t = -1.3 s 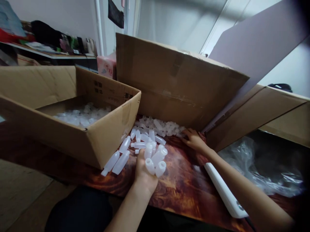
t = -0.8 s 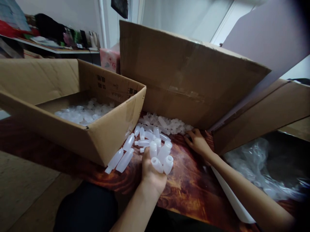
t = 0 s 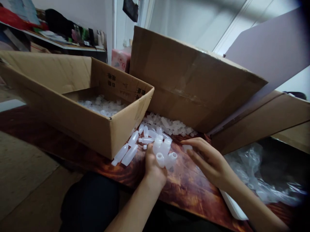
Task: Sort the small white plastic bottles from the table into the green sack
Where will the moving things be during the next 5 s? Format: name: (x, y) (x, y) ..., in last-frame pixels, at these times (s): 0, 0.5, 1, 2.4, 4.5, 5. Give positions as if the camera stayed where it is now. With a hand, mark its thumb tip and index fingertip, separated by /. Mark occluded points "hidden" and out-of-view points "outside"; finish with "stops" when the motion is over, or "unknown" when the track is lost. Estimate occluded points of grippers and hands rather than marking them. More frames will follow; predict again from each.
small white plastic bottle: (187, 149) (174, 162) (173, 164) hidden hidden hidden
right hand: (188, 151)/(182, 144) (175, 166)/(181, 162) (179, 168)/(178, 158) (176, 155)/(187, 160) (163, 160)/(164, 156) (162, 156)/(162, 151)

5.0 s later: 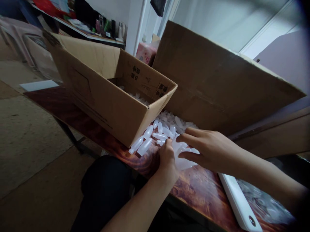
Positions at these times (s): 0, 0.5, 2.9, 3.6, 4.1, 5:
right hand: (180, 152)/(181, 148) (184, 144)/(186, 144) outside outside outside outside

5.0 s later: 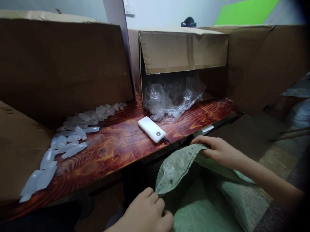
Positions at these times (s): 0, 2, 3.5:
green woven sack: (208, 190) (210, 182) hidden
white power bank: (151, 129) (212, 142) (184, 127)
left hand: (179, 224)/(164, 220) (212, 155)/(220, 124) (185, 138)/(186, 128)
right hand: (204, 151)/(193, 147) (170, 117)/(169, 114) unknown

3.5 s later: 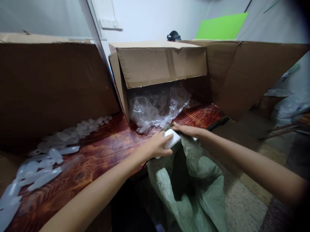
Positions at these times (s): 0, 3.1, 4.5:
green woven sack: hidden (217, 182) (201, 200)
white power bank: (170, 139) (154, 141) (153, 144)
left hand: (170, 152)/(172, 140) (147, 153)/(157, 147) outside

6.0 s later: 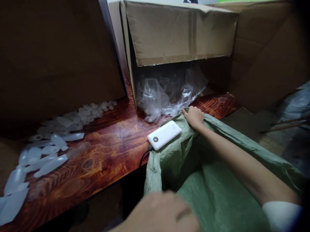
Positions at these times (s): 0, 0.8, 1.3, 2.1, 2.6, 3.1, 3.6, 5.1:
green woven sack: (213, 177) (214, 183) (215, 185) (181, 178) (137, 151) stops
white power bank: (164, 135) (185, 137) (175, 128) stops
bunch of small white plastic bottles: hidden hidden hidden hidden hidden hidden outside (2, 218)
left hand: outside/(187, 218) (183, 147)/(186, 140) (186, 151)/(191, 143) (151, 203)/(143, 195) outside unknown
right hand: (183, 110)/(189, 111) (182, 109)/(188, 111) (181, 109)/(185, 113) (138, 147)/(139, 142) (45, 176)/(42, 174) outside outside outside

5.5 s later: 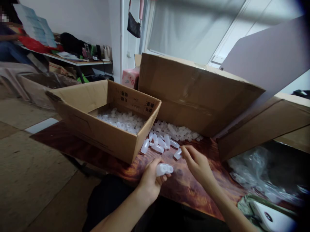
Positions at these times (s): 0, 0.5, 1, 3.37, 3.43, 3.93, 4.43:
bunch of small white plastic bottles: (164, 169) (158, 159) (155, 165) (152, 155) (151, 155) (151, 153) (153, 153)
small white plastic bottle: (178, 153) (168, 169) hidden hidden hidden hidden hidden
few small white plastic bottles: hidden hidden hidden hidden hidden (164, 143) (170, 171)
left hand: (162, 158)/(162, 162) (156, 153)/(159, 155) (155, 151)/(154, 158) (145, 147)/(152, 148) (145, 148)/(152, 148) (146, 148)/(152, 144) (147, 147)/(152, 144)
right hand: (179, 152)/(177, 150) (170, 171)/(173, 162) (171, 160)/(166, 156) (171, 144)/(168, 139) (168, 142)/(169, 138) (162, 147)/(163, 146) (173, 184)/(169, 178)

